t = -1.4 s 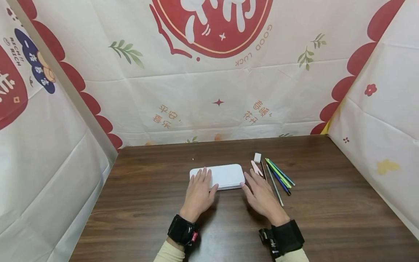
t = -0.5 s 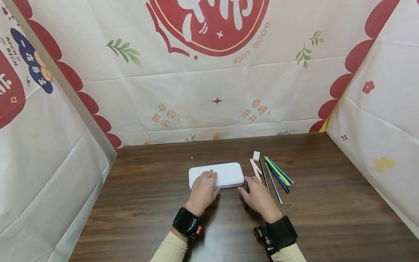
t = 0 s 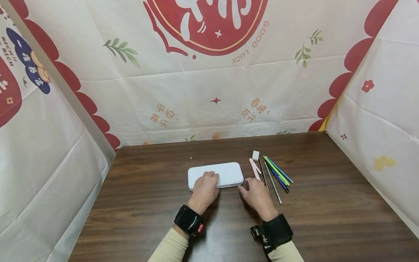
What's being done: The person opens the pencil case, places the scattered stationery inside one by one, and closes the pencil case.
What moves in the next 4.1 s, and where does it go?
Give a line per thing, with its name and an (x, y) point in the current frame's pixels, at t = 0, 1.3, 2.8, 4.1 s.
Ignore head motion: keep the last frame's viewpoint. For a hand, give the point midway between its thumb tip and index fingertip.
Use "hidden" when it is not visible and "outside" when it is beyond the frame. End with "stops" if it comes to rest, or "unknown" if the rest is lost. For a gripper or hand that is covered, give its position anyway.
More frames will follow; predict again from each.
left hand: (224, 186) (225, 184) (226, 176) (224, 173)
right hand: (249, 186) (245, 187) (243, 185) (242, 181)

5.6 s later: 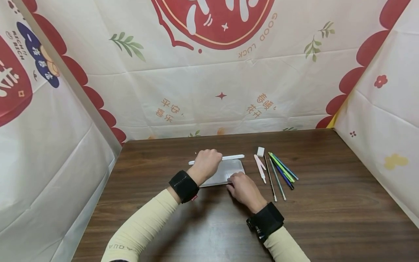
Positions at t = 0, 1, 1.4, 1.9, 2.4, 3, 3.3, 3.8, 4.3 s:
left hand: (224, 160) (218, 143) (218, 142) (218, 142) (218, 142) (221, 143) (221, 144) (221, 156) (215, 168)
right hand: (235, 186) (235, 189) (235, 190) (236, 190) (236, 190) (235, 189) (234, 185) (240, 177) (258, 171)

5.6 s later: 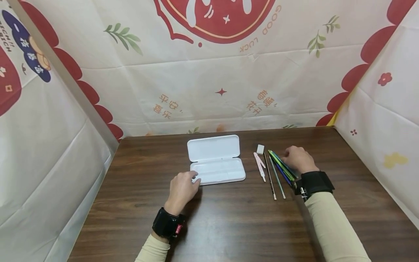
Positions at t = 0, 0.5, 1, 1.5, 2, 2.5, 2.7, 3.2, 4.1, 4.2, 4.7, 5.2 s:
teal blue pencil: (280, 159) (278, 156) (280, 156) (281, 157) (282, 152) (275, 148) (272, 149) (261, 152) (247, 162) (246, 162) (240, 163) (232, 163)
left hand: (205, 177) (203, 176) (202, 176) (202, 176) (203, 174) (205, 172) (206, 172) (210, 170) (214, 170) (214, 170) (219, 169) (229, 169)
right hand: (290, 158) (288, 159) (290, 160) (290, 160) (289, 155) (283, 151) (280, 150) (270, 153) (254, 160) (252, 160) (246, 161) (238, 163)

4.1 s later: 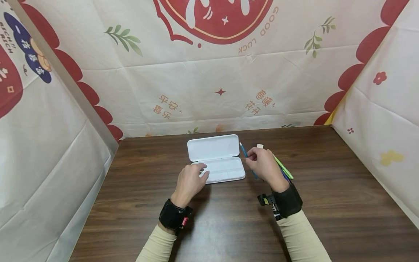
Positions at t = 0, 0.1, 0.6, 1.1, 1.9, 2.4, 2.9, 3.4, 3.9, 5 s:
teal blue pencil: (247, 159) (246, 159) (240, 161) (232, 162) (225, 162) (224, 162) (221, 163) (217, 161) (214, 158) (217, 162)
left hand: (214, 169) (214, 169) (219, 169) (229, 168) (234, 167) (231, 166) (228, 165) (224, 164) (221, 160) (222, 164)
right hand: (254, 159) (252, 159) (245, 160) (238, 162) (232, 161) (233, 161) (238, 162) (242, 161) (247, 160) (255, 157)

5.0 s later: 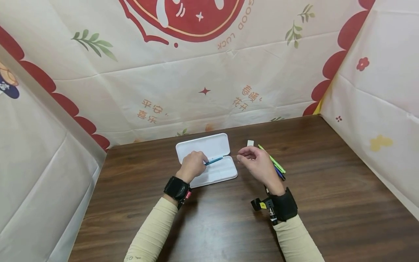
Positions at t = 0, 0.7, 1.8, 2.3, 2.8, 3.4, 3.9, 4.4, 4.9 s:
left hand: (213, 165) (213, 166) (213, 166) (212, 165) (210, 167) (207, 169) (204, 168) stops
right hand: (245, 155) (244, 156) (244, 157) (244, 158) (245, 158) (249, 155) (258, 153) (269, 155) (277, 157)

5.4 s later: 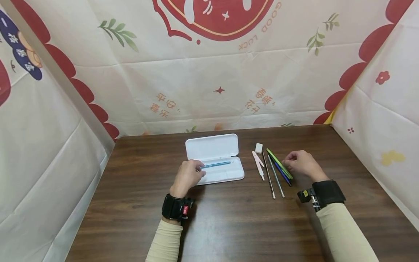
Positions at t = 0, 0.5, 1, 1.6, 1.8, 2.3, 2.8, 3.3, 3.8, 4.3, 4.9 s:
lime green pen: (280, 164) (280, 164) (280, 164) (280, 164) (277, 161) (275, 160) (273, 161) (272, 161) (274, 161) (273, 158) (265, 154)
right hand: (291, 163) (290, 162) (287, 161) (285, 160) (285, 161) (283, 161) (282, 162) (282, 162) (285, 160) (283, 156) (276, 150)

